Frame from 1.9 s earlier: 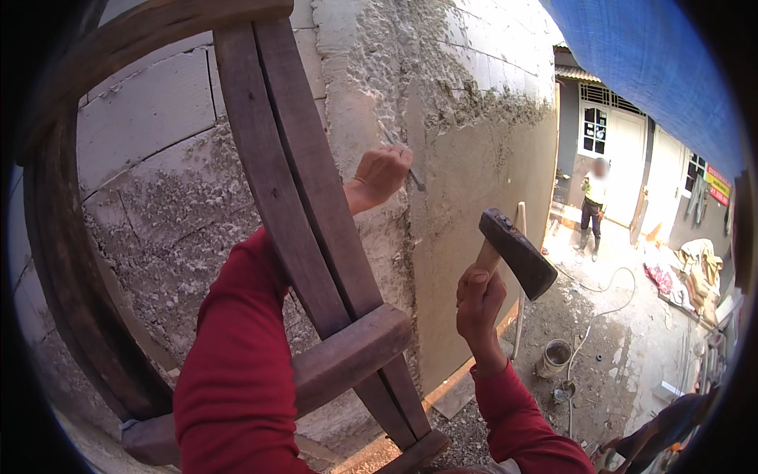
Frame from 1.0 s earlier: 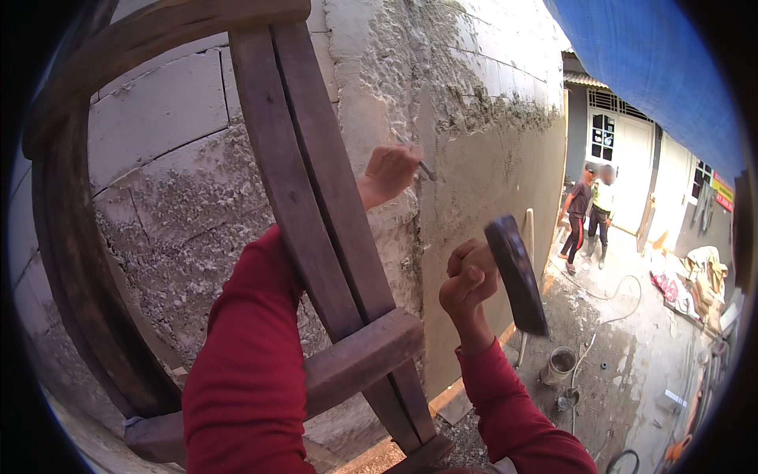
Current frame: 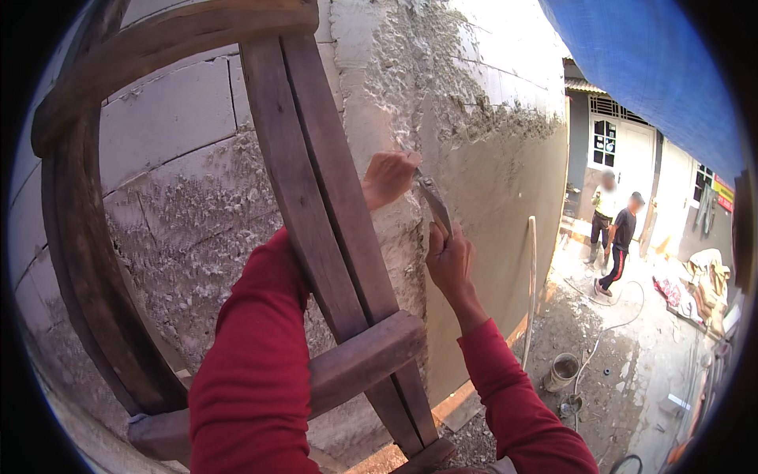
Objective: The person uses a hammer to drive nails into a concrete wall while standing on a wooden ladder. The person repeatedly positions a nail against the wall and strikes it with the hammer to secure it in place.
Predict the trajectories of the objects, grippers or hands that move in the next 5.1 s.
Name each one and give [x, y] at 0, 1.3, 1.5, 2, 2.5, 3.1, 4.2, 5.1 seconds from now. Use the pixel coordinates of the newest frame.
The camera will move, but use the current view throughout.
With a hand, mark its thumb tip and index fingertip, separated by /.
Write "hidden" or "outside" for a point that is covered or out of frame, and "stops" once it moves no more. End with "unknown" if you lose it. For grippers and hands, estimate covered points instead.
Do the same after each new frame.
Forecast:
wooden-handled hatchet hammer: [439, 216] [456, 259] [435, 213] [460, 240] [476, 309] [466, 398] [474, 403] [450, 414]
long metal chisel spike: [413, 168] [409, 168] [413, 166] [412, 178] [421, 219] [411, 293] hidden [267, 291]
left hand: [406, 170]/[413, 167] [400, 170]/[408, 166] [401, 173]/[411, 169] [403, 180]/[407, 180] [414, 209]/[417, 207] [409, 302]/[398, 295] [399, 307]/[384, 303] [375, 325]/[361, 320]
right hand: [438, 243]/[438, 245] [439, 249]/[444, 254] [436, 239]/[443, 247] [447, 247]/[448, 257] [465, 329]/[463, 342] [439, 428]/[456, 429] [444, 425]/[469, 429] [444, 425]/[454, 431]

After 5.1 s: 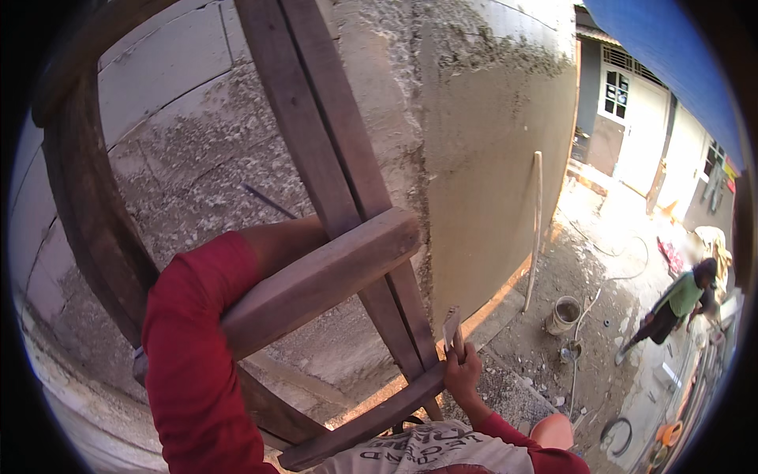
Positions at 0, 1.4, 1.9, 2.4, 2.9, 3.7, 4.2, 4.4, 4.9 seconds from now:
left hand: [382, 233]/[368, 230] [371, 171]/[355, 177] [363, 182]/[348, 187] [360, 183]/[345, 188] [355, 181]/[340, 185] [352, 179]/[338, 183] stops
right hand: [450, 347]/[459, 355] [456, 325]/[457, 319] [464, 323]/[464, 317] [454, 326]/[455, 320] [466, 322]/[465, 316] [462, 324]/[461, 318] stops

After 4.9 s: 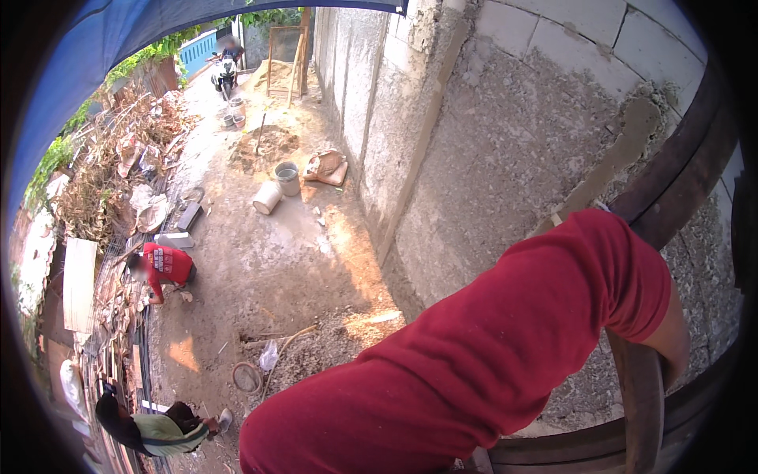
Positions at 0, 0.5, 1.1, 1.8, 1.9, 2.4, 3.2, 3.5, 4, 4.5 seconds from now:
left hand: [676, 387]/[674, 373] [676, 389]/[675, 375] [659, 406]/[659, 392] [639, 396]/[636, 387] [634, 382]/[630, 372] [633, 381]/[626, 374] [624, 382]/[614, 374] stops
right hand: outside/[498, 472] outside [491, 472]/[496, 468] outside outside unknown

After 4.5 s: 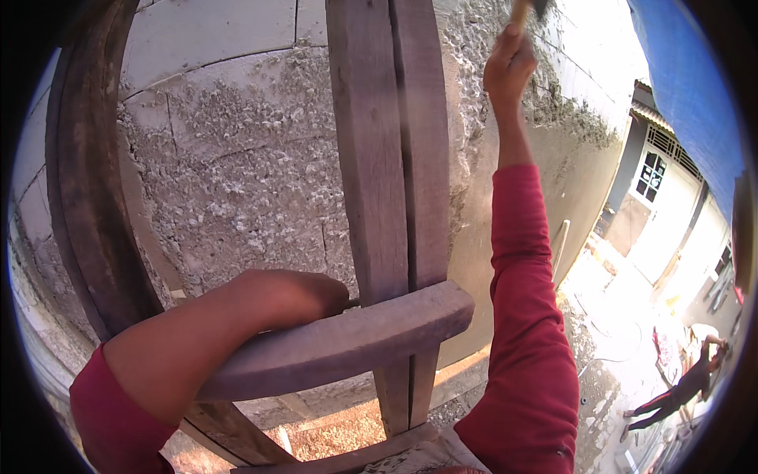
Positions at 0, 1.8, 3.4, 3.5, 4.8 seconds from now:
wooden-handled hatchet hammer: [522, 11] [527, 13] [470, 110] [479, 105] [482, 67]
right hand: [505, 25]/[488, 42] [520, 38]/[491, 53] [466, 127]/[453, 153] [474, 122]/[462, 147] [487, 86]/[477, 116]

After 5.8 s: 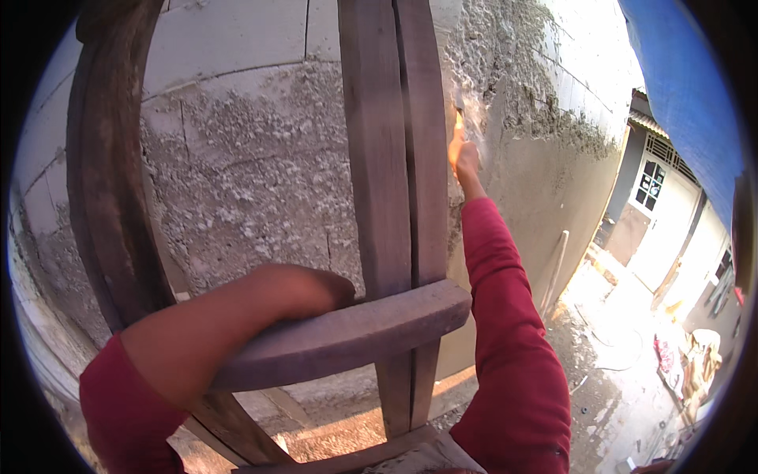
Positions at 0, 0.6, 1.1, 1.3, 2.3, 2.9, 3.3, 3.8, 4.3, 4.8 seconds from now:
wooden-handled hatchet hammer: [458, 121] [451, 102] [506, 50] [455, 100] [552, 44] [501, 46] [441, 147] [516, 101] [474, 111] [465, 152]
left hand: [346, 309]/[340, 303] [337, 309]/[332, 304] [339, 316]/[336, 314] [342, 310]/[334, 304] [329, 322]/[322, 318] [331, 316]/[328, 310] [328, 309]/[323, 301] [330, 315]/[325, 311] [328, 313]/[323, 311] [338, 306]/[333, 306]
right hand: [462, 118]/[453, 150] [458, 96]/[449, 119] [500, 68]/[479, 81] [455, 107]/[446, 134] [515, 60]/[484, 66] [495, 64]/[474, 84] [438, 164]/[418, 183] [505, 131]/[480, 135] [471, 129]/[457, 150] [468, 153]/[458, 176]

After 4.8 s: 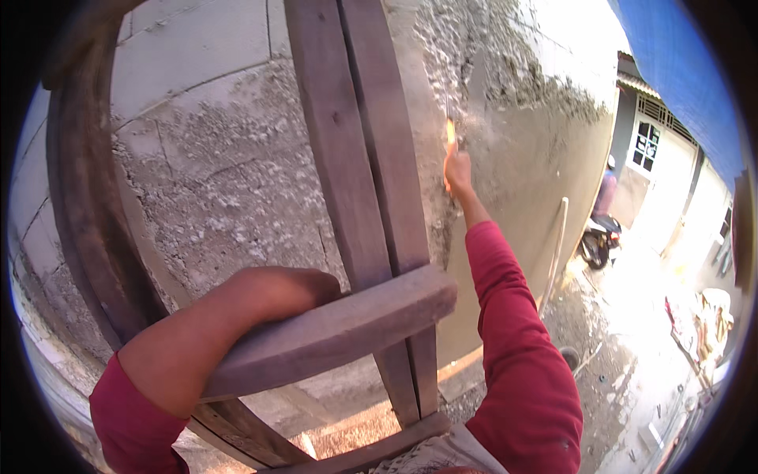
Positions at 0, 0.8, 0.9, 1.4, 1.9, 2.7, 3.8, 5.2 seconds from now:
wooden-handled hatchet hammer: [450, 128] [485, 59] [514, 26] [467, 84] [455, 144] [476, 61] [442, 129] [498, 38]
left hand: [328, 301]/[326, 301] [321, 309]/[319, 308] [311, 316]/[308, 315] [314, 315]/[314, 311] [323, 307]/[320, 305] [316, 312]/[315, 308] [324, 305]/[320, 303] [316, 314]/[313, 310]
right hand: [453, 129]/[446, 154] [480, 79]/[459, 101] [495, 54]/[461, 60] [469, 105]/[455, 131] [448, 146]/[442, 174] [479, 90]/[459, 113] [459, 144]/[452, 171] [494, 71]/[473, 98]

